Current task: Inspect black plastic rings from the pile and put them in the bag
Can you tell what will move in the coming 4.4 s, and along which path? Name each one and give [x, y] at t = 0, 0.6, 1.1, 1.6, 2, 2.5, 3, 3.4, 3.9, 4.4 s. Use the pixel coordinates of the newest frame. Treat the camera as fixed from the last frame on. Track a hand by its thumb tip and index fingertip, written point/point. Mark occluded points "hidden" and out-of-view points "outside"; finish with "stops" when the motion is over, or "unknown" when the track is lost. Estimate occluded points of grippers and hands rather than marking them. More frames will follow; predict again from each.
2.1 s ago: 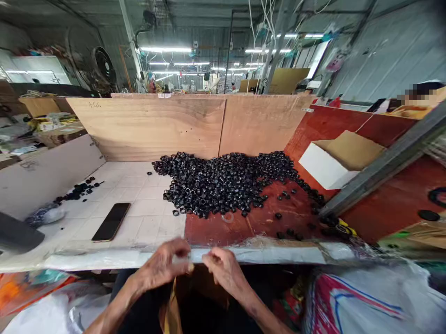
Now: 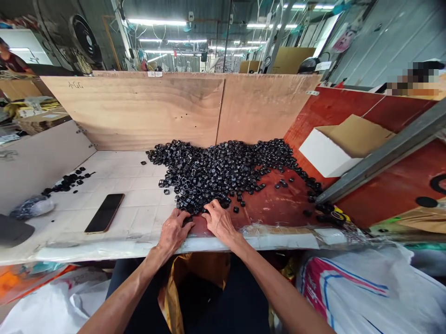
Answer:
right hand: [207, 213]/[204, 211] [209, 214]/[205, 209] [197, 222]/[192, 218] [198, 220]/[193, 215] [197, 220]/[191, 218] [195, 220]/[194, 215] [195, 220]/[195, 224] [195, 221]/[193, 222] [196, 221]/[190, 220] [194, 221]/[189, 217]

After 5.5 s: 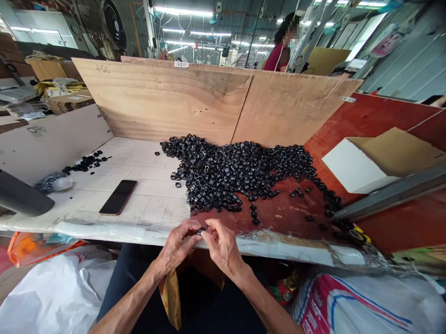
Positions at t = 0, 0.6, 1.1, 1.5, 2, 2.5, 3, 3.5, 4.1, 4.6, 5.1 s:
small stack of black plastic rings: hidden hidden [195, 216] [205, 219] [205, 221] [204, 220] [205, 222] [203, 232] [203, 237] stops
left hand: [199, 235]/[201, 230] [196, 247]/[195, 241] [195, 220]/[197, 212] [205, 224]/[204, 217] [206, 225]/[205, 219] [205, 224]/[203, 218] [205, 226]/[203, 220] [203, 238]/[202, 231] [203, 242]/[203, 235] [197, 257]/[212, 252] [206, 240]/[205, 232]
right hand: [206, 231]/[204, 231] [209, 243]/[207, 239] [209, 222]/[207, 216] [210, 222]/[206, 218] [209, 222]/[207, 217] [207, 225]/[205, 219] [209, 224]/[205, 221] [207, 235]/[203, 235] [208, 241]/[205, 238] [204, 234]/[208, 255] [210, 234]/[210, 237]

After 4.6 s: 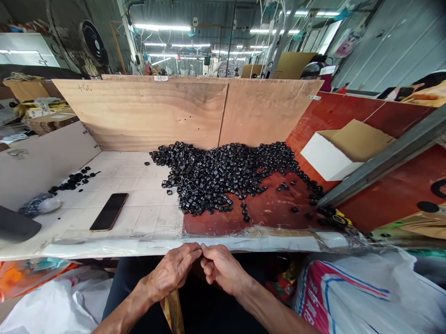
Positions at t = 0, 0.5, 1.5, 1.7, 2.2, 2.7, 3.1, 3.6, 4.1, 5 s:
small stack of black plastic rings: hidden hidden hidden [209, 212] [198, 218] [199, 220] [200, 220] [199, 221] [198, 220] [196, 244]
left hand: [192, 262]/[205, 255] [199, 244]/[198, 236] [198, 218]/[200, 217] [195, 220]/[198, 219] [196, 226]/[195, 216] [198, 225]/[196, 219] [199, 227]/[200, 221] [199, 226]/[200, 220] [197, 225]/[199, 219] [197, 249]/[198, 244]
right hand: [197, 238]/[202, 259] [202, 238]/[202, 240] [209, 215]/[208, 211] [209, 213]/[208, 210] [202, 220]/[201, 216] [201, 222]/[200, 219] [199, 222]/[200, 223] [201, 222]/[199, 222] [202, 222]/[201, 221] [203, 245]/[201, 247]

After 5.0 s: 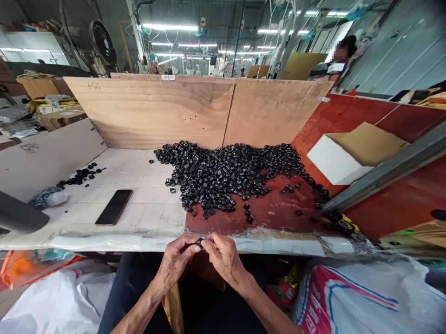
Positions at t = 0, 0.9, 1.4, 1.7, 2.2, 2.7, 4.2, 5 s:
small stack of black plastic rings: hidden hidden [200, 217] [199, 218] [199, 220] [198, 220] [197, 220] [197, 228]
left hand: [199, 247]/[200, 243] [197, 243]/[194, 239] [193, 220]/[197, 214] [197, 223]/[196, 217] [197, 225]/[198, 218] [197, 225]/[199, 218] [197, 225]/[196, 220] [199, 232]/[199, 229]
right hand: [205, 243]/[203, 245] [206, 234]/[209, 236] [204, 221]/[202, 215] [204, 220]/[201, 216] [202, 222]/[199, 219] [201, 221]/[199, 225] [201, 221]/[205, 232] [201, 228]/[200, 232]

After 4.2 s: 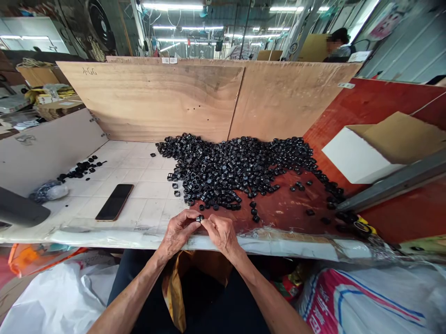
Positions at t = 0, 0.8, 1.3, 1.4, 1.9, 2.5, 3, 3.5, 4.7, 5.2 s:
small stack of black plastic rings: [200, 218] [200, 227] hidden hidden hidden hidden hidden hidden hidden hidden
left hand: [199, 223]/[199, 218] [202, 232]/[202, 228] [198, 242]/[204, 236] [196, 249]/[205, 242] [190, 209]/[193, 203] [195, 215]/[196, 206] [194, 214]/[197, 205] [196, 215]/[197, 205] [196, 215]/[197, 210] [195, 214]/[196, 210]
right hand: [205, 220]/[208, 230] [205, 227]/[203, 231] [203, 234]/[204, 242] [203, 236]/[206, 249] [202, 213]/[198, 207] [202, 212]/[199, 203] [201, 212]/[199, 208] [201, 213]/[198, 210] [200, 212]/[197, 214] [200, 212]/[200, 218]

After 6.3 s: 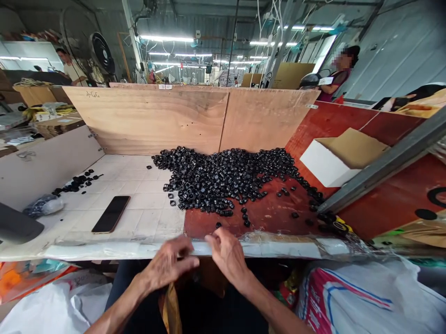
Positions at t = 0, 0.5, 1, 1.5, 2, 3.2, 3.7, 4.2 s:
small stack of black plastic rings: hidden hidden [202, 224] [201, 223] [201, 224] [201, 223] [201, 230] [199, 243]
left hand: [194, 255]/[194, 251] [190, 222]/[194, 215] [196, 226]/[200, 218] [201, 227]/[201, 218] [202, 228]/[202, 222] [202, 227]/[201, 224] [203, 235]/[203, 230] [201, 248]/[201, 243]
right hand: [208, 238]/[212, 243] [210, 225]/[210, 223] [209, 227]/[206, 219] [204, 227]/[202, 222] [204, 226]/[202, 221] [204, 225]/[203, 229] [205, 232]/[202, 232] [204, 242]/[202, 248]

